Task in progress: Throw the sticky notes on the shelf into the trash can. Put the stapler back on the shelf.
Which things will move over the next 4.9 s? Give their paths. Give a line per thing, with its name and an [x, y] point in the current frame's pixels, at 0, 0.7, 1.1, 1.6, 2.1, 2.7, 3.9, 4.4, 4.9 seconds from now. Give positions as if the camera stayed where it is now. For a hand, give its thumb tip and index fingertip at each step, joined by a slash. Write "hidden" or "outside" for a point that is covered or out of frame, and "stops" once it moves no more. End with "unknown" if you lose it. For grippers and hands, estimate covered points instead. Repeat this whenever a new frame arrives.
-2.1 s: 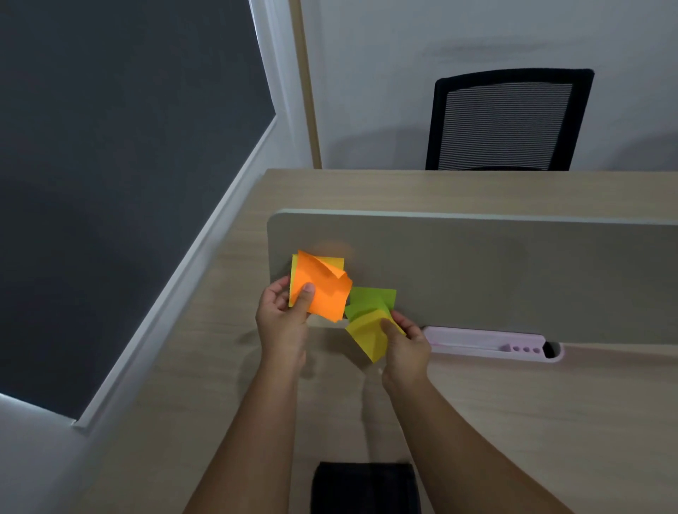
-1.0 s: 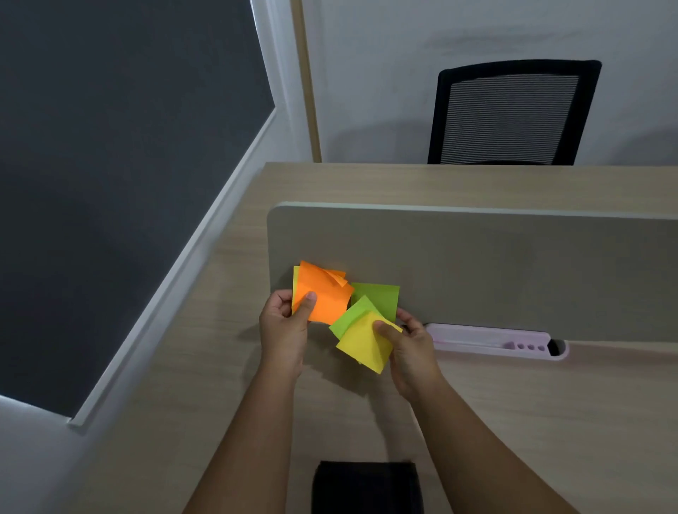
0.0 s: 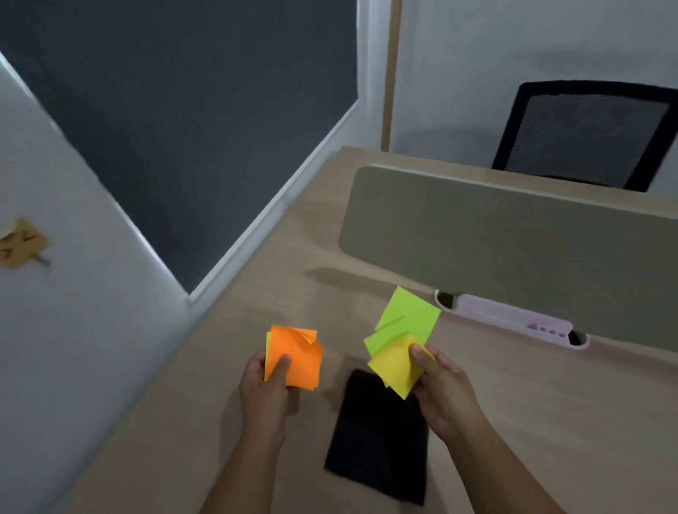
orange sticky notes: [295, 357] outside outside outside outside outside hidden hidden hidden
green and yellow sticky notes: [402, 341] outside outside outside outside outside hidden hidden hidden
left hand: [286, 357]/[283, 355] outside outside outside outside outside outside outside outside
right hand: [412, 350]/[405, 342] outside outside outside outside outside outside outside outside

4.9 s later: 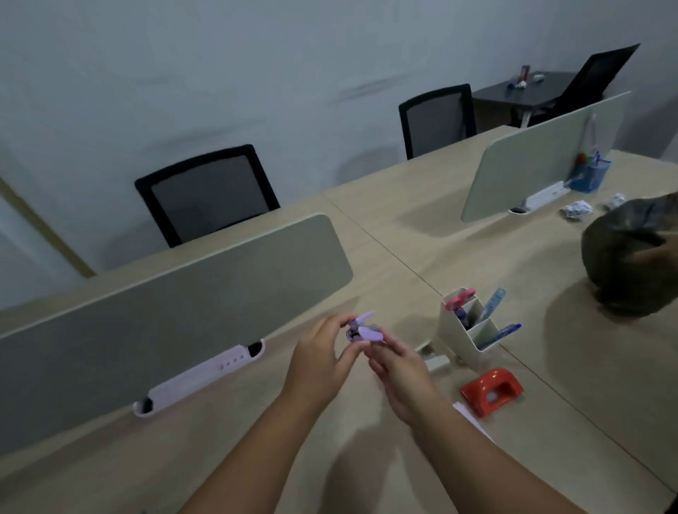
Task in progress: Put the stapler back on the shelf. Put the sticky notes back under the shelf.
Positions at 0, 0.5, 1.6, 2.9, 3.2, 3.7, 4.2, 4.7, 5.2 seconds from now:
purple stapler: [364, 330] [294, 209] [299, 226] stops
beige stapler: [433, 360] hidden [406, 365] [281, 228] [282, 233] stops
lilac sticky note pad: [472, 421] [472, 421] [472, 421] [472, 421] [472, 421] [472, 421] [453, 433] [461, 432] [411, 423]
left hand: [364, 339]/[356, 317] [296, 198]/[286, 181] [404, 396]/[386, 356] [284, 212]/[272, 190] [291, 232]/[266, 197] [399, 440]/[377, 408] [459, 469]/[416, 423] [448, 464]/[433, 436] [389, 443]/[380, 415]
right hand: [367, 349]/[364, 330] [303, 235]/[298, 229] [414, 368]/[419, 348] [296, 251]/[304, 241] [308, 262]/[314, 255] [430, 392]/[422, 379] [470, 456]/[462, 418] [462, 440]/[458, 420] [427, 434]/[418, 421]

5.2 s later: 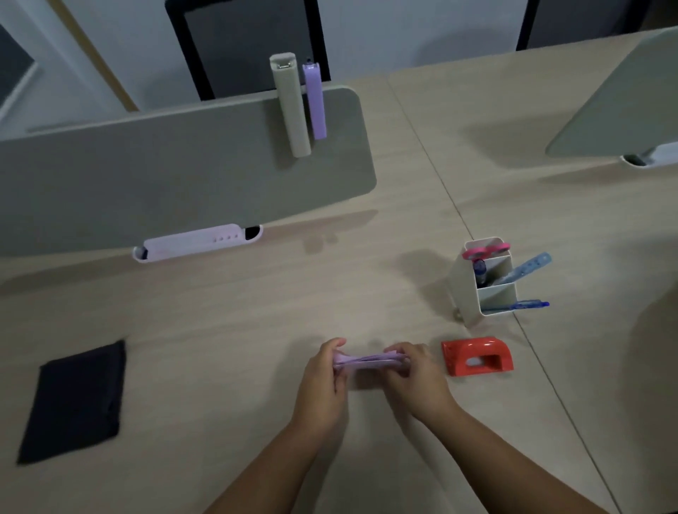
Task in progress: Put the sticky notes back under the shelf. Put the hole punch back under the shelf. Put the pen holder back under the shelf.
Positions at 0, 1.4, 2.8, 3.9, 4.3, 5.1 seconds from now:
lilac sticky note pad: [370, 361] [166, 231] [181, 234] stops
red hole punch: [477, 356] hidden [467, 355] [233, 257] [230, 251] [230, 253]
left hand: [345, 367]/[346, 340] [157, 245]/[147, 240] [449, 366]/[445, 362] [211, 258]/[213, 258] [209, 254]/[198, 248] [466, 255]/[464, 241]
right hand: [387, 374]/[382, 359] [201, 232]/[205, 230] [480, 366]/[484, 354] [241, 259]/[246, 253] [234, 255]/[252, 242] [467, 323]/[515, 310]

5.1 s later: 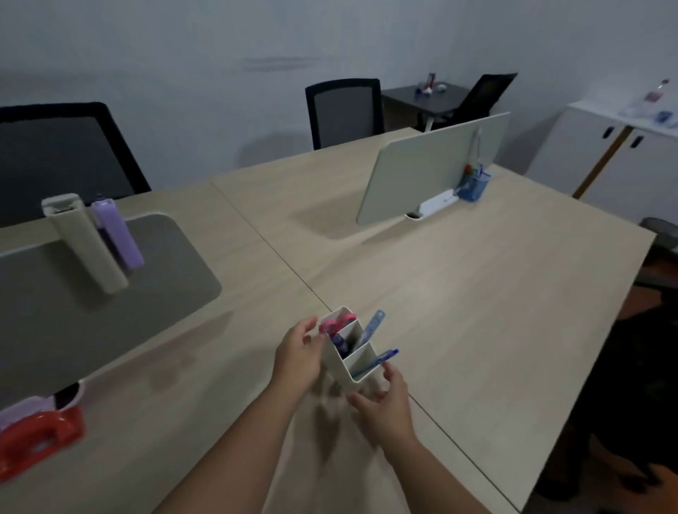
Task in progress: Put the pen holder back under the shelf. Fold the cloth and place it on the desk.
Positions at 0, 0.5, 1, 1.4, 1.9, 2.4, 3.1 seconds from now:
white pen holder with pens: [349, 351] [309, 349] [146, 376] [106, 387] [101, 381] stops
left hand: [323, 333]/[319, 320] [290, 335]/[285, 310] [110, 363]/[103, 342] [60, 384]/[46, 358] outside outside outside
right hand: [347, 397]/[380, 364] [295, 386]/[324, 365] [103, 427]/[150, 399] [47, 433]/[107, 407] [58, 458]/[140, 404] outside outside

